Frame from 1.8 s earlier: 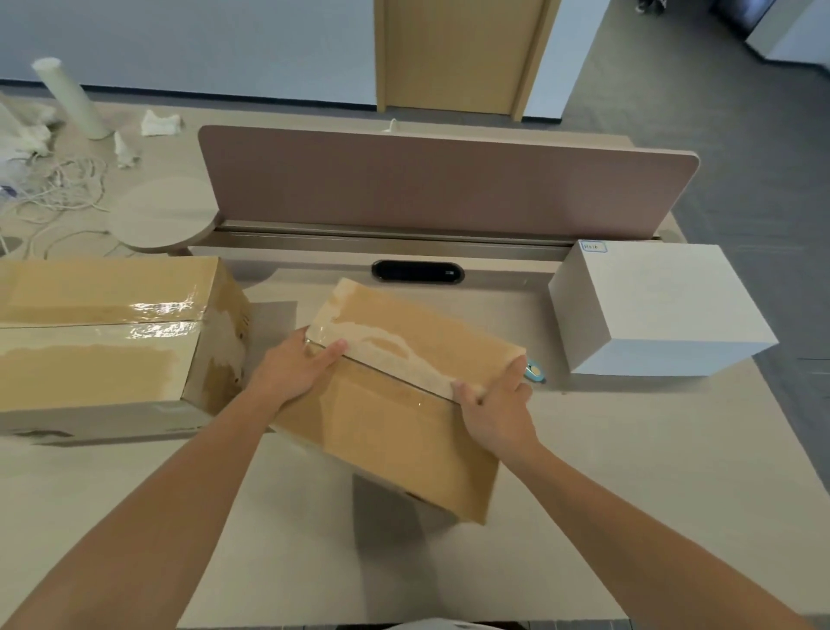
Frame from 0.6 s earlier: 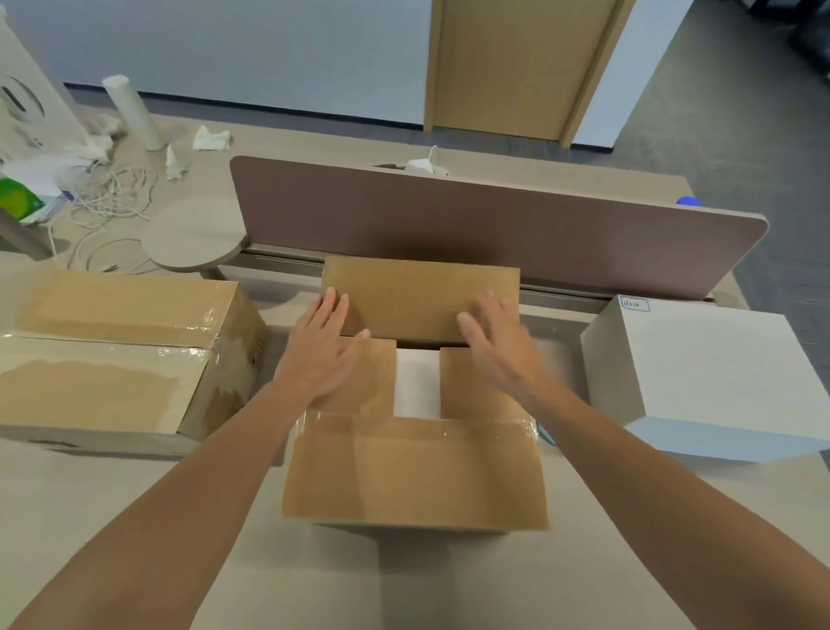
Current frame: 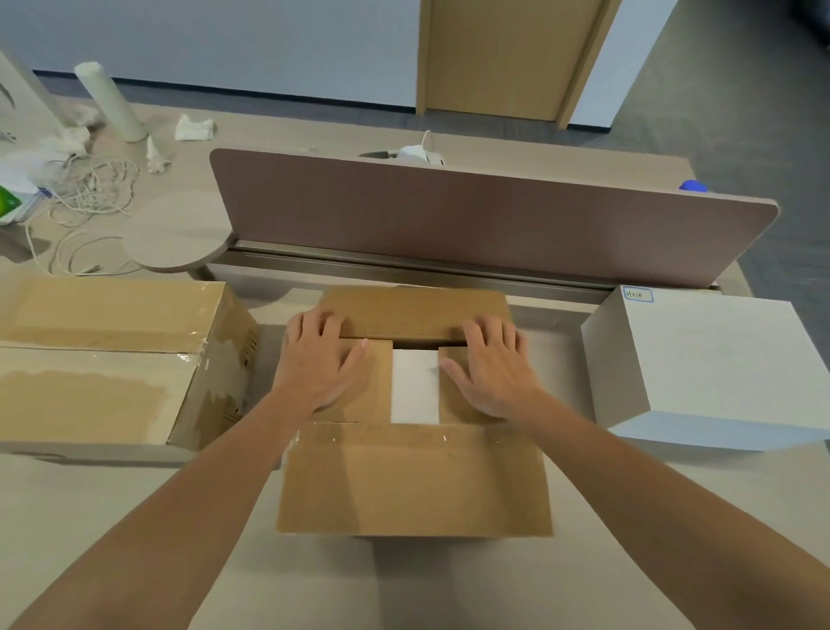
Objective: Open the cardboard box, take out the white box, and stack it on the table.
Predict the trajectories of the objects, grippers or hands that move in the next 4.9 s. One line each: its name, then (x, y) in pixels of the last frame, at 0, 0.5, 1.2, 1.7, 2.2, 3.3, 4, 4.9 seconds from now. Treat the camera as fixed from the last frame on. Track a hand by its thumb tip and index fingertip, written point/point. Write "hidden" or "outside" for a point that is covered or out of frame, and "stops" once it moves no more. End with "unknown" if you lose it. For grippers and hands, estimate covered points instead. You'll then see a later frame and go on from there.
brown cardboard box: (415, 416) (415, 426) (414, 452) (419, 447) (413, 444) (429, 455) (413, 450) (412, 459)
plain white box: (415, 387) (415, 387) (415, 387) (415, 387) (415, 387) (415, 387) (415, 387) (415, 436)
left hand: (362, 339)/(342, 324) (340, 395)/(333, 397) (314, 545)/(299, 500) (389, 426)/(380, 387) (390, 414)/(402, 391) (374, 415)/(369, 392) (325, 394)/(284, 377) (353, 401)/(331, 366)
right hand: (445, 356)/(462, 332) (440, 397)/(479, 425) (472, 564)/(496, 537) (448, 453)/(457, 449) (427, 451)/(427, 411) (525, 408)/(542, 369) (522, 379)/(521, 373) (499, 396)/(521, 378)

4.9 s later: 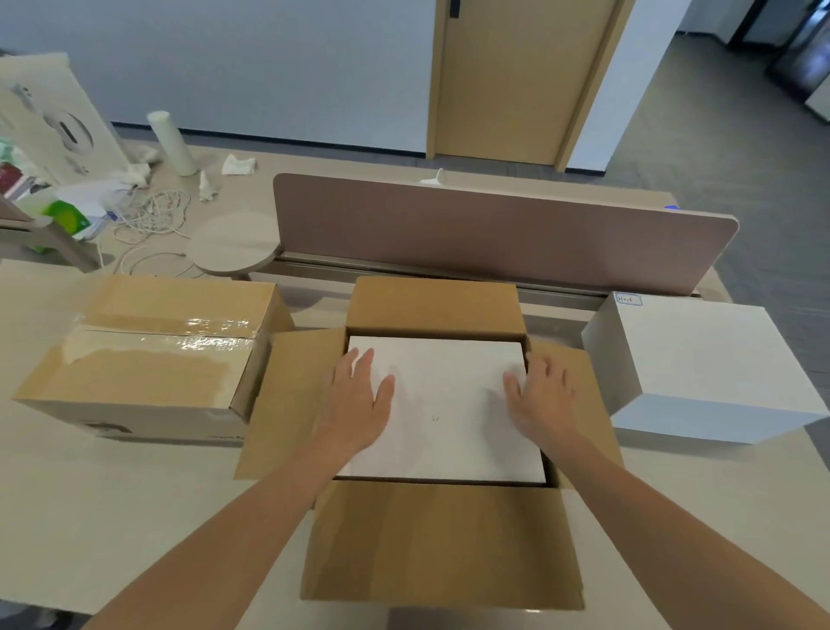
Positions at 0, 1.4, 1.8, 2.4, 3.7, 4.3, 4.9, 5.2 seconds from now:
brown cardboard box: (434, 431) (428, 413) stops
plain white box: (438, 408) (426, 398) (459, 354) (698, 326) (757, 333) (743, 322) stops
left hand: (387, 373)/(367, 348) (336, 339)/(336, 355) (375, 266)/(364, 292) (624, 221)/(605, 217) (676, 433)/(662, 397) (664, 399)/(627, 372) (648, 404)/(635, 394) (642, 406)/(633, 394)
right hand: (510, 375)/(528, 363) (492, 349)/(506, 360) (537, 310)/(565, 335) (822, 302)/outside outside/(805, 410) (803, 417)/(826, 416) stops

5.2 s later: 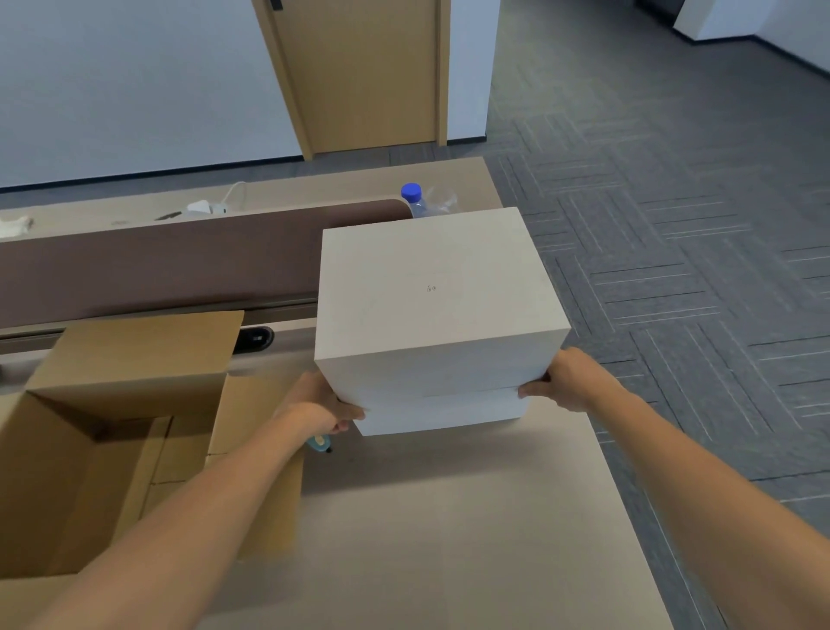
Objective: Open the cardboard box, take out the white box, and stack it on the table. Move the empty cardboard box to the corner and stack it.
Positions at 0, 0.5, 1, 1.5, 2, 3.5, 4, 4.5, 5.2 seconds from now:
brown cardboard box: (119, 468) (119, 468) (119, 468) (116, 482) (168, 480) (170, 473) (172, 472) (161, 466) (193, 451)
left hand: (356, 418)/(347, 407) (334, 417)/(329, 428) (142, 435)/(140, 443) (15, 447)/(20, 442) outside (35, 457)/(53, 445) outside outside (10, 519)/(22, 501)
right hand: (521, 392)/(538, 385) (471, 413)/(491, 444) (301, 422)/(336, 440) (214, 421)/(242, 426) (91, 458)/(129, 442) (137, 430)/(174, 424) (175, 460)/(199, 443) (150, 451)/(200, 445) (179, 351)/(227, 360)

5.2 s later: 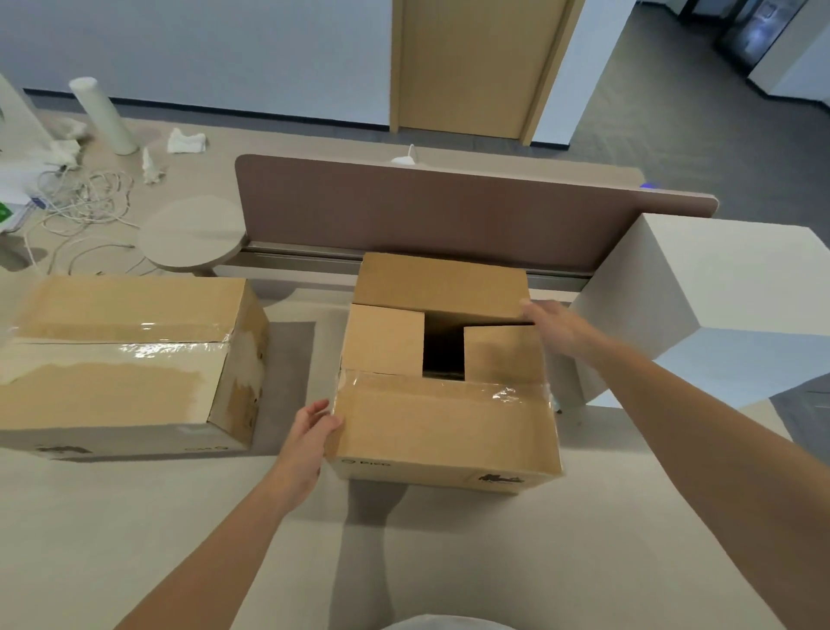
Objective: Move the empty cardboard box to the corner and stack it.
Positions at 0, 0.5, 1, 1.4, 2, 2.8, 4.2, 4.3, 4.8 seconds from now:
brown cardboard box: (445, 390) (449, 388) (444, 391) (447, 385) (445, 385) (437, 443) outside outside hidden
left hand: (339, 418)/(333, 405) (346, 400)/(311, 348) (368, 384)/(348, 336) (431, 367)/(425, 330) (392, 351)/(354, 325) (361, 382)/(357, 388) outside outside outside
right hand: (523, 296)/(528, 313) (545, 247)/(533, 270) (499, 371)/(502, 355) (468, 367)/(472, 328) (495, 356)/(503, 324) (529, 408)/(527, 419) unknown

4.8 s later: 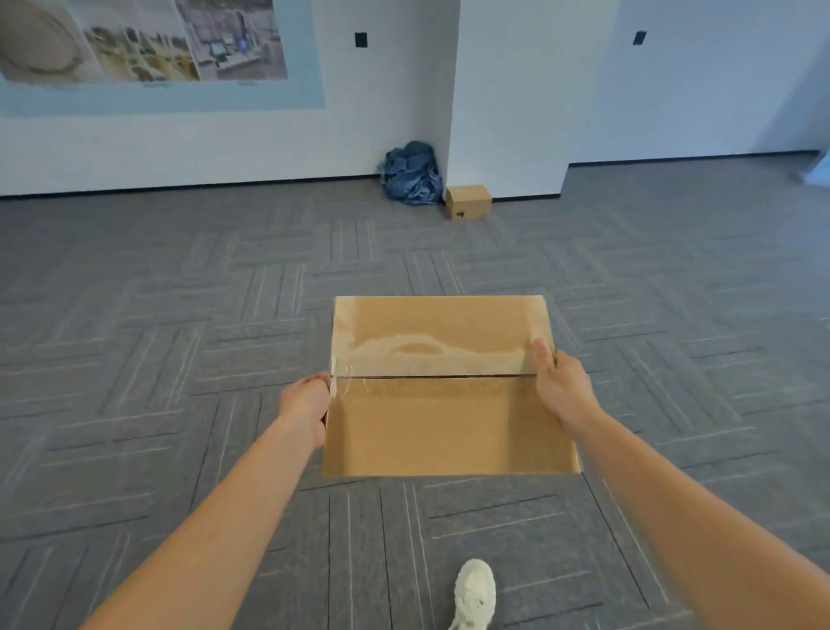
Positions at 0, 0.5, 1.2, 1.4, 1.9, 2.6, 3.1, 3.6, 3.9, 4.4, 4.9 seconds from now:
brown cardboard box: (446, 382) (496, 244) (510, 154) (512, 138) (501, 115) (492, 98) (478, 123) (469, 168) (469, 178) (470, 180) (477, 141)
left hand: (330, 385)/(336, 375) (416, 251)/(420, 248) (466, 128)/(459, 158) (483, 116)/(470, 137) (474, 104)/(471, 120) (469, 91)/(470, 100) (458, 116)/(453, 127) (451, 163)/(447, 171) (452, 173)/(448, 181) (452, 174)/(447, 181) (460, 137)/(461, 141)
right hand: (540, 338)/(537, 356) (564, 206)/(557, 231) (553, 132)/(549, 152) (550, 119)/(546, 138) (532, 94)/(530, 111) (515, 83)/(514, 98) (498, 110)/(498, 121) (487, 158)/(487, 162) (486, 167)/(486, 173) (486, 168)/(486, 176) (494, 135)/(495, 141)

